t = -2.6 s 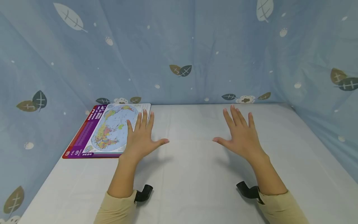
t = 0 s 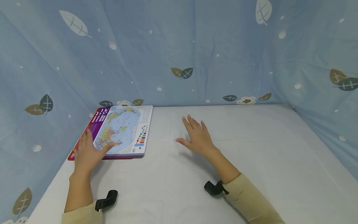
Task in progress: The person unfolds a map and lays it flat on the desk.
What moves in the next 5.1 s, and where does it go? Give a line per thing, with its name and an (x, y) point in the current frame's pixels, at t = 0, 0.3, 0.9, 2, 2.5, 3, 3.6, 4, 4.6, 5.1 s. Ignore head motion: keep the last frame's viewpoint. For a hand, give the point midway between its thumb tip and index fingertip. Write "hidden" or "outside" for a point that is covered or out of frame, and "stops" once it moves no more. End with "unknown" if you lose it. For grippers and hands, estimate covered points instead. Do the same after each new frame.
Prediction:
purple-edged folding world map: (116, 131) (116, 131) (116, 131) (116, 131) (118, 129) (121, 127) (122, 128) (122, 128) (124, 133) (128, 131)
left hand: (97, 137) (89, 142) (83, 149) (84, 148) (85, 148) (89, 148) (87, 148) (80, 145) (94, 149) (100, 150)
right hand: (178, 129) (171, 132) (153, 137) (137, 142) (138, 139) (142, 134) (144, 137) (145, 137) (144, 140) (146, 141)

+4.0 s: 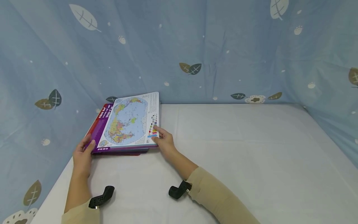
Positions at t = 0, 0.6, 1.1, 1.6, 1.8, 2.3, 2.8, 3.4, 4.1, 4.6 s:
purple-edged folding world map: (126, 123) (128, 128) (132, 126) (135, 127) (137, 127) (142, 129) (146, 129) (154, 129) (160, 129) (168, 128)
left hand: (86, 138) (99, 142) (104, 144) (109, 145) (110, 145) (114, 146) (119, 147) (127, 147) (135, 147) (143, 145)
right hand: (150, 133) (149, 136) (150, 138) (154, 139) (156, 139) (161, 141) (165, 141) (173, 141) (181, 141) (189, 141)

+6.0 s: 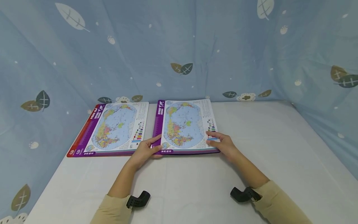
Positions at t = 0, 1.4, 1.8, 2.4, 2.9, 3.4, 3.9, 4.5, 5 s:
purple-edged folding world map: (184, 126) (186, 123) (190, 121) (197, 118) (204, 117) (211, 115) (214, 115) (217, 114) (220, 113)
right hand: (206, 138) (209, 132) (215, 128) (228, 120) (243, 114) (256, 112) (263, 112) (271, 112) (282, 110)

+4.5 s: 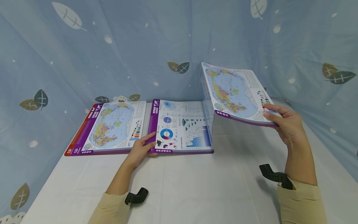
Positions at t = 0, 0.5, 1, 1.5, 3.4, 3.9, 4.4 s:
purple-edged folding world map: (212, 112) (216, 110) (220, 109) (226, 109) (237, 121) (237, 126) (235, 126)
right hand: (265, 108) (275, 107) (287, 109) (297, 110) (326, 135) (322, 142) (323, 139)

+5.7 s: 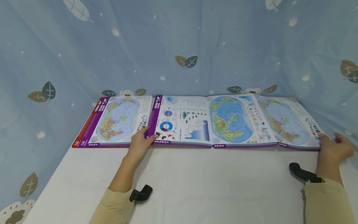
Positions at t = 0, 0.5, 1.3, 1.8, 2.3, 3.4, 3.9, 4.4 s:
left hand: (150, 132) (139, 129) (104, 121) (82, 127) (80, 137) stops
right hand: (333, 135) (333, 131) (311, 114) (289, 105) (262, 108) (191, 120) (165, 124) (143, 129)

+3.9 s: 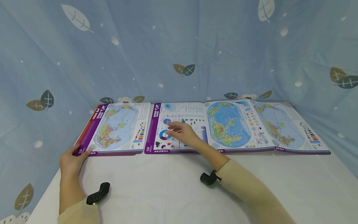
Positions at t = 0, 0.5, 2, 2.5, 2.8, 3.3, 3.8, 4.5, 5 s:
left hand: (79, 147) (80, 146) (71, 146) (75, 146) (76, 146) (76, 144) (77, 143) (88, 145) (90, 144)
right hand: (164, 129) (142, 135) (128, 144) (128, 139) (128, 142) (134, 141) stops

